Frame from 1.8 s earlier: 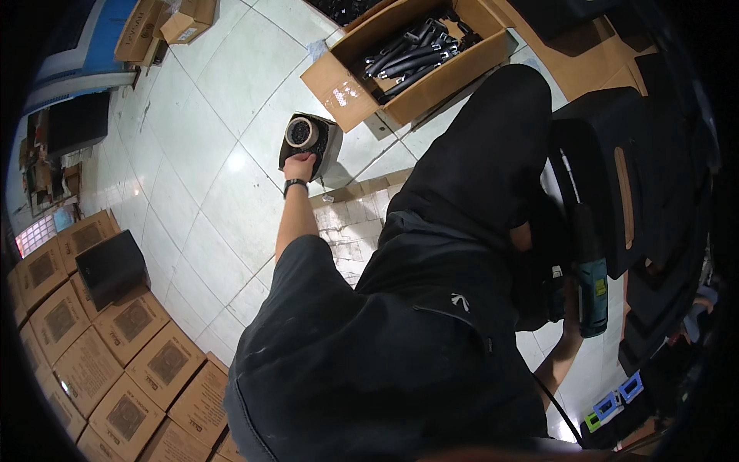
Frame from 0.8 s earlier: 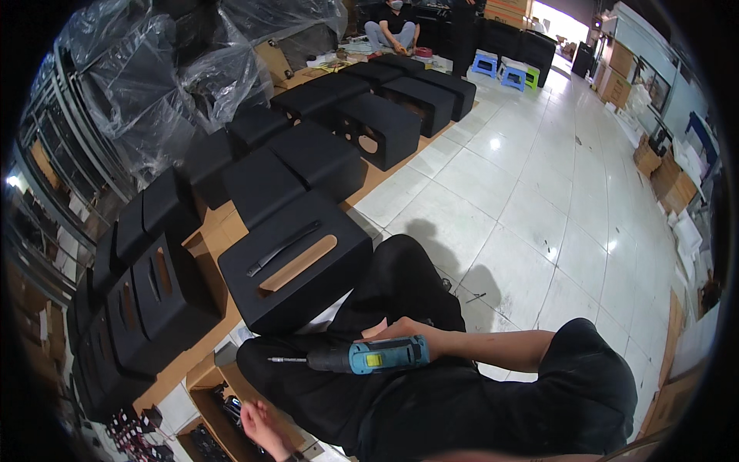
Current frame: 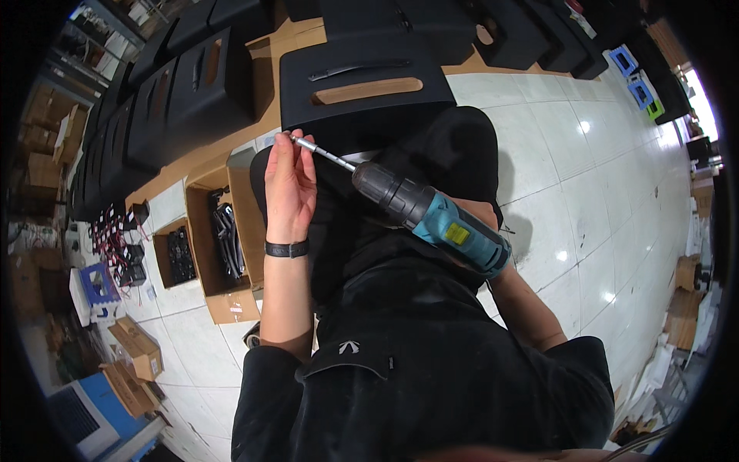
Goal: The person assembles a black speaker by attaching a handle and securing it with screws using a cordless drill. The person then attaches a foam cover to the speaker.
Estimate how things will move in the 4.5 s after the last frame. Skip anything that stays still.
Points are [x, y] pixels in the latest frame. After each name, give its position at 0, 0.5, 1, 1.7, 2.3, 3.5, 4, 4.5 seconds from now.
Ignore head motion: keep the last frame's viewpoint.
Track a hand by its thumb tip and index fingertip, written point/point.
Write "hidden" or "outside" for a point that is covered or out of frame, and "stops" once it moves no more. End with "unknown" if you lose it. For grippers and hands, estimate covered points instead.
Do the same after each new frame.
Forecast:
teal cordless drill: [441, 222] [436, 207] [438, 77] [354, 1] [349, 4] [318, 11] [317, 16] [317, 19]
small black screw: [291, 137] [300, 136] [313, 88] [333, 75] [336, 85] [328, 72] stops
left hand: [274, 140]/[288, 133] [279, 129]/[292, 127] [306, 79]/[308, 81] [327, 73]/[324, 68] [329, 81]/[328, 77] [339, 86]/[331, 77] stops
right hand: [433, 226]/[426, 193] [425, 224]/[423, 185] [445, 118]/[443, 77] [357, 27]/[364, 26] [352, 29]/[362, 32] [332, 34]/[342, 30] [333, 35]/[343, 30] [343, 30]/[351, 25]

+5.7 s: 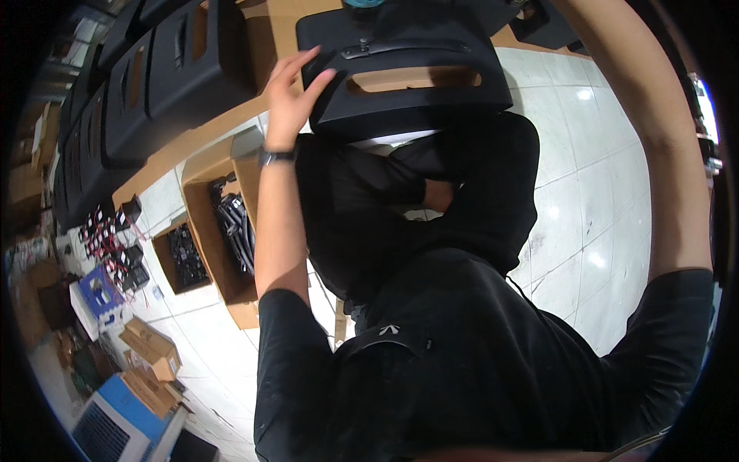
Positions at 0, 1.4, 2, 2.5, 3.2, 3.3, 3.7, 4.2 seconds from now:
teal cordless drill: [365, 6] [531, 174] [513, 189] [532, 203] [547, 206] [552, 198] [572, 55] outside
small black screw: hidden hidden hidden [397, 114] [425, 135] [425, 133] [441, 42] [437, 39]
left hand: [333, 75]/[318, 52] [301, 328]/[302, 331] [259, 309]/[262, 305] [388, 124]/[390, 110] [419, 139]/[428, 131] [421, 135]/[431, 128] [431, 46]/[438, 38] [437, 38]/[435, 33]
right hand: outside [527, 205]/[535, 179] [506, 218]/[511, 189] [517, 226]/[525, 203] [537, 227]/[543, 203] [550, 217]/[551, 187] [582, 92]/[576, 65] [528, 25]/[538, 26]

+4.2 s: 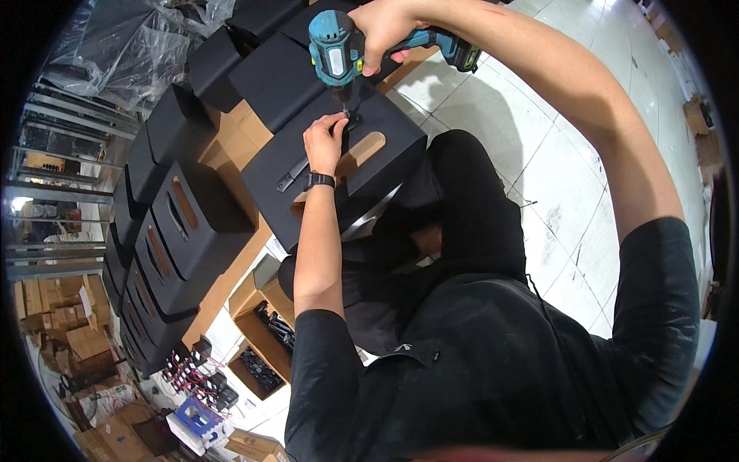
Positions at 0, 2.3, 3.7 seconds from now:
teal cordless drill: [342, 49] [319, 80] [329, 98]
left hand: [345, 119]/[343, 115] [358, 132]/[345, 125] [358, 128]/[346, 120]
right hand: [371, 76]/[381, 66] [352, 80]/[358, 67] [361, 66]/[363, 52]

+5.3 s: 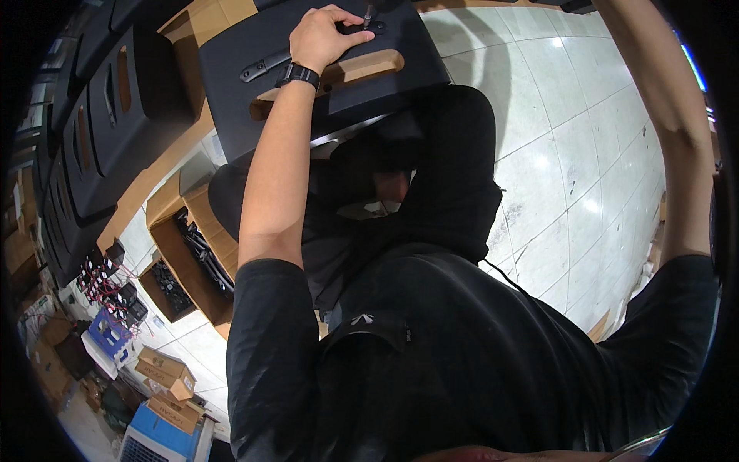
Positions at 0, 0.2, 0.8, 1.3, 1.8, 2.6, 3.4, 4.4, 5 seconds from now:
teal cordless drill: [373, 5] [371, 3] [370, 2] outside outside [561, 49] [511, 109] [527, 142] [527, 142]
black speaker cabinet with handle: [323, 76] [323, 76] [323, 76] [323, 76] [323, 76] [323, 76] [320, 59] [344, 89] [340, 159]
left hand: [370, 38]/[355, 23] [369, 33]/[355, 19] [366, 32]/[357, 19] [366, 31]/[357, 19] [366, 33]/[358, 20] [333, 72]/[353, 60] [318, 51]/[288, 30] [325, 135]/[291, 136] [341, 267]/[331, 255]
right hand: outside outside outside outside outside [543, 66]/[548, 54] [499, 112]/[503, 115] [481, 174]/[488, 160] [450, 162]/[438, 142]

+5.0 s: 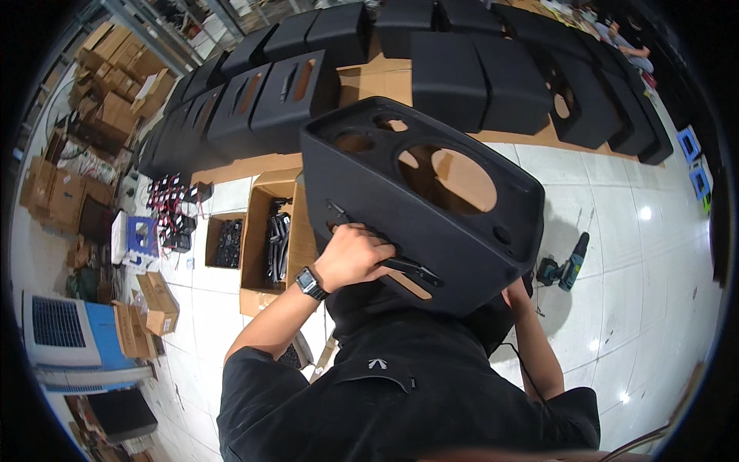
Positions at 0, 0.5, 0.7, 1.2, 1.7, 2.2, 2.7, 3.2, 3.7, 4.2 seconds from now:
black speaker cabinet with handle: [421, 208] [420, 206] [411, 215] [339, 190] [330, 99] [358, 79] [366, 82] [367, 86] [358, 78] [358, 78]
left hand: [386, 271]/[385, 254] [395, 268]/[395, 254] [404, 236]/[391, 222] [269, 104]/[264, 112] [284, 50]/[283, 57] [332, 44]/[332, 49] [352, 53]/[351, 59] [351, 59]/[351, 65] [432, 60]/[409, 53] [431, 80]/[399, 72]
right hand: [501, 260]/[497, 245] [496, 259]/[500, 242] [504, 250]/[515, 229] [392, 238]/[394, 201] [415, 215]/[431, 180] [417, 229]/[439, 192] unknown

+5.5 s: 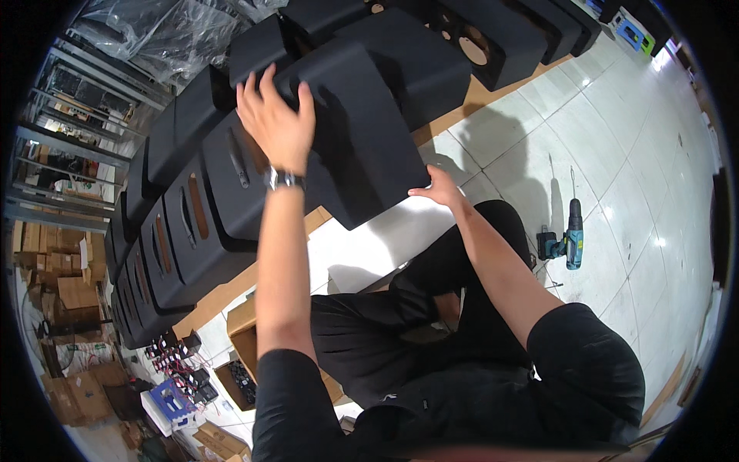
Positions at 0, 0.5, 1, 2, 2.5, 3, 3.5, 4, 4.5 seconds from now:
black speaker cabinet without handle: [352, 133] [344, 138] [402, 247] [384, 315] [367, 335] [333, 354] [315, 336] [361, 329] [360, 309]
left hand: [306, 93]/[270, 76] [356, 148]/[312, 122] [396, 346]/[360, 328] [326, 370]/[310, 336] [348, 370]/[332, 364] [290, 432]/[296, 430] [250, 432]/[263, 431] [268, 342]/[278, 331] [235, 334]/[247, 324]
right hand: [408, 194]/[414, 173] [432, 156]/[430, 152] [477, 228]/[471, 196] [408, 367]/[409, 303] [365, 382]/[353, 318] [440, 177]/[432, 142] [379, 184]/[366, 196] [445, 255]/[414, 249] [501, 272]/[482, 240]

